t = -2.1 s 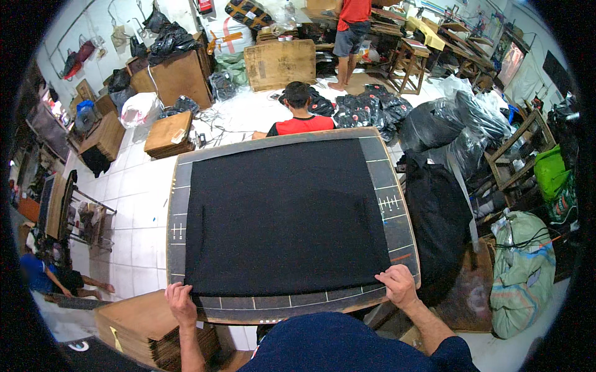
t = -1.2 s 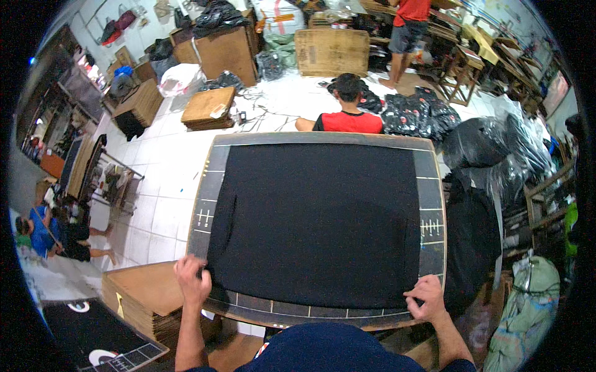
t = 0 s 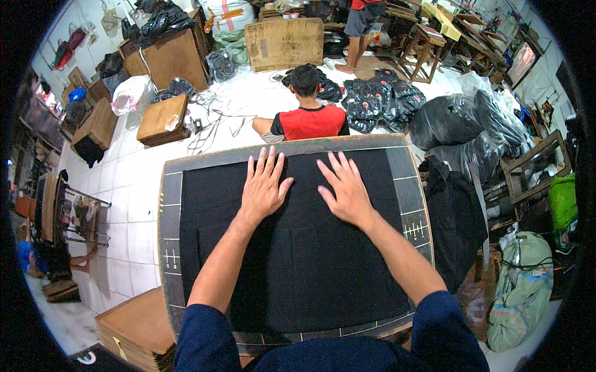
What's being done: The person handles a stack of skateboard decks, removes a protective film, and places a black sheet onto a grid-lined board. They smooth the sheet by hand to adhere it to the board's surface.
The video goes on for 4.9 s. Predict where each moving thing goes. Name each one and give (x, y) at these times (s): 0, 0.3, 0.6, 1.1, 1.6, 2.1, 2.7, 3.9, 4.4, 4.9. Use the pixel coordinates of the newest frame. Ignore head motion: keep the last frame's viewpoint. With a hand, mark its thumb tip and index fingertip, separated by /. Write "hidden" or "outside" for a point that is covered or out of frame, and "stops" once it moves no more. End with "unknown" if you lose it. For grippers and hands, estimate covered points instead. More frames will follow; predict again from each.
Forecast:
black fabric sheet: (292, 242) (297, 238) (297, 241) (296, 243) (287, 230) (281, 267) (285, 274) (291, 266) (291, 266) (285, 251)
left hand: (289, 180)/(281, 154) (292, 318)/(291, 289) (284, 329)/(283, 321) (275, 310)/(270, 309) (226, 235)/(222, 233) (238, 354)/(238, 350) (257, 371)/(259, 370) (205, 287)/(192, 278) (185, 211)/(179, 208) (185, 168)/(183, 167)
right hand: (322, 189)/(321, 162) (374, 317)/(371, 304) (387, 311)/(384, 306) (392, 304)/(396, 302) (375, 220)/(376, 213) (408, 301)/(405, 293) (417, 329)/(411, 325) (354, 355)/(357, 351) (370, 300)/(369, 297) (297, 239)/(293, 229)

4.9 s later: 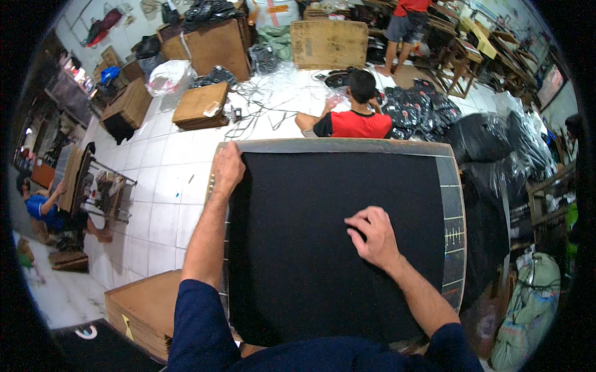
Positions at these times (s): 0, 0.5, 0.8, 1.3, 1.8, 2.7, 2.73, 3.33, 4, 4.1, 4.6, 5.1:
black fabric sheet: (333, 245) (341, 244) (347, 243) (347, 243) (347, 243) (337, 246) (337, 246) (339, 240) (342, 242) (341, 242) (348, 239) (355, 242)
left hand: (237, 152)/(234, 151) (258, 168)/(245, 151) (332, 296)/(330, 268) (353, 317)/(363, 288) (384, 273)/(397, 244) (419, 175)/(424, 158) (419, 175)/(425, 158) (404, 200)/(412, 179) (403, 209)/(411, 187) (418, 184)/(425, 166) (419, 223)/(432, 207) (410, 261)/(424, 241)
right hand: (352, 233)/(350, 223) (425, 261)/(429, 254) (448, 304)/(454, 300) (443, 307)/(446, 303) (447, 264)/(450, 261) (427, 184)/(430, 185) (427, 184)/(430, 184) (428, 185)/(431, 187) (428, 186)/(431, 185) (428, 182)/(430, 183) (433, 213)/(443, 208) (426, 259)/(454, 242)

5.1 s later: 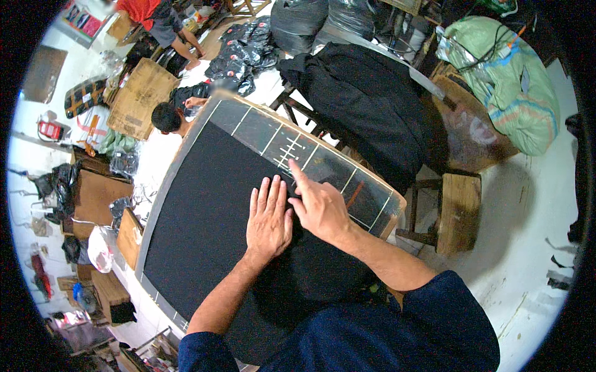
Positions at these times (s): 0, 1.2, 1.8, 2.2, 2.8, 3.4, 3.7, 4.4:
left hand: (289, 211)/(281, 183) (161, 233)/(153, 230) (160, 228)/(156, 229) (159, 228)/(157, 229) (157, 232)/(155, 233) (202, 196)/(186, 180) (228, 157)/(214, 138) (222, 143)/(210, 127)
right hand: (293, 200)/(294, 159) (223, 162)/(218, 150) (179, 184)/(181, 179) (177, 186)/(179, 181) (173, 188)/(176, 184) (239, 136)/(244, 131) (231, 134)/(237, 132) (224, 135)/(231, 109)

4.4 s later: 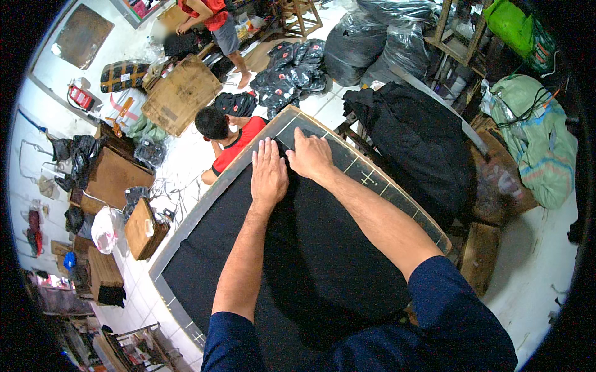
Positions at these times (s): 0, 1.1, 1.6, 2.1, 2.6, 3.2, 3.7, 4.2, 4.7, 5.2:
black fabric sheet: (284, 255) (281, 261) (281, 260) (282, 263) stops
right hand: (288, 153)/(299, 129) (338, 203)/(350, 169) (354, 215)/(367, 180) (363, 230)/(378, 194) (379, 236)/(393, 204) (390, 257)/(406, 222) (402, 256)/(415, 228) (406, 273)/(412, 249) (363, 266)/(361, 234) (299, 308)/(271, 303)

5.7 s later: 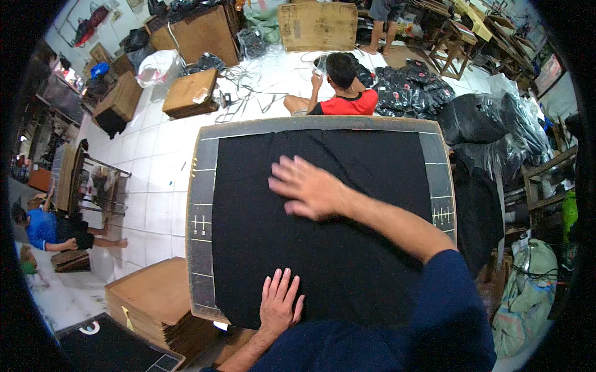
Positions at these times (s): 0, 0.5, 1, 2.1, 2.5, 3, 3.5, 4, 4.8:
left hand: (302, 298)/(297, 278) (301, 298)/(296, 278) (300, 298)/(296, 276) (307, 300)/(302, 280) (306, 299)/(300, 279) (308, 301)/(304, 280) (313, 300)/(307, 281) (239, 253)/(226, 239) (219, 220)/(206, 209)
right hand: (289, 210)/(274, 182) (330, 156)/(332, 129) (328, 149)/(357, 130) (370, 151)/(398, 138) (341, 170)/(347, 140) (297, 179)/(289, 145) (245, 164)/(243, 137) (235, 183)/(224, 160) (348, 245)/(363, 210)

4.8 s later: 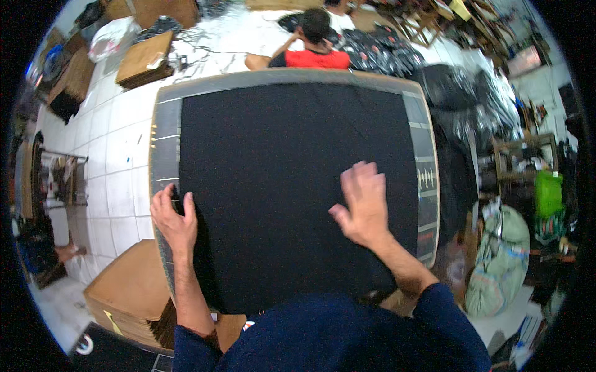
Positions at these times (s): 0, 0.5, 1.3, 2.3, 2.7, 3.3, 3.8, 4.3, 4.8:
black fabric sheet: (296, 191) (298, 193) (294, 189) (297, 185) (296, 182) (291, 185) (290, 179) (285, 182) (274, 209)
left hand: (186, 195)/(171, 185) (186, 195)/(171, 184) (189, 200)/(174, 188) (185, 203)/(170, 192) (187, 198)/(174, 190) (190, 168)/(179, 168) (189, 128)/(182, 131) (191, 156)/(176, 150) (205, 244)/(185, 234)
right hand: (334, 210)/(348, 172) (339, 189)/(362, 156) (272, 97)/(306, 65) (305, 162)/(280, 135) (241, 173)/(218, 146) (195, 125)/(192, 95) (197, 128)/(190, 107) (200, 164)/(186, 144) (215, 243)/(194, 226)

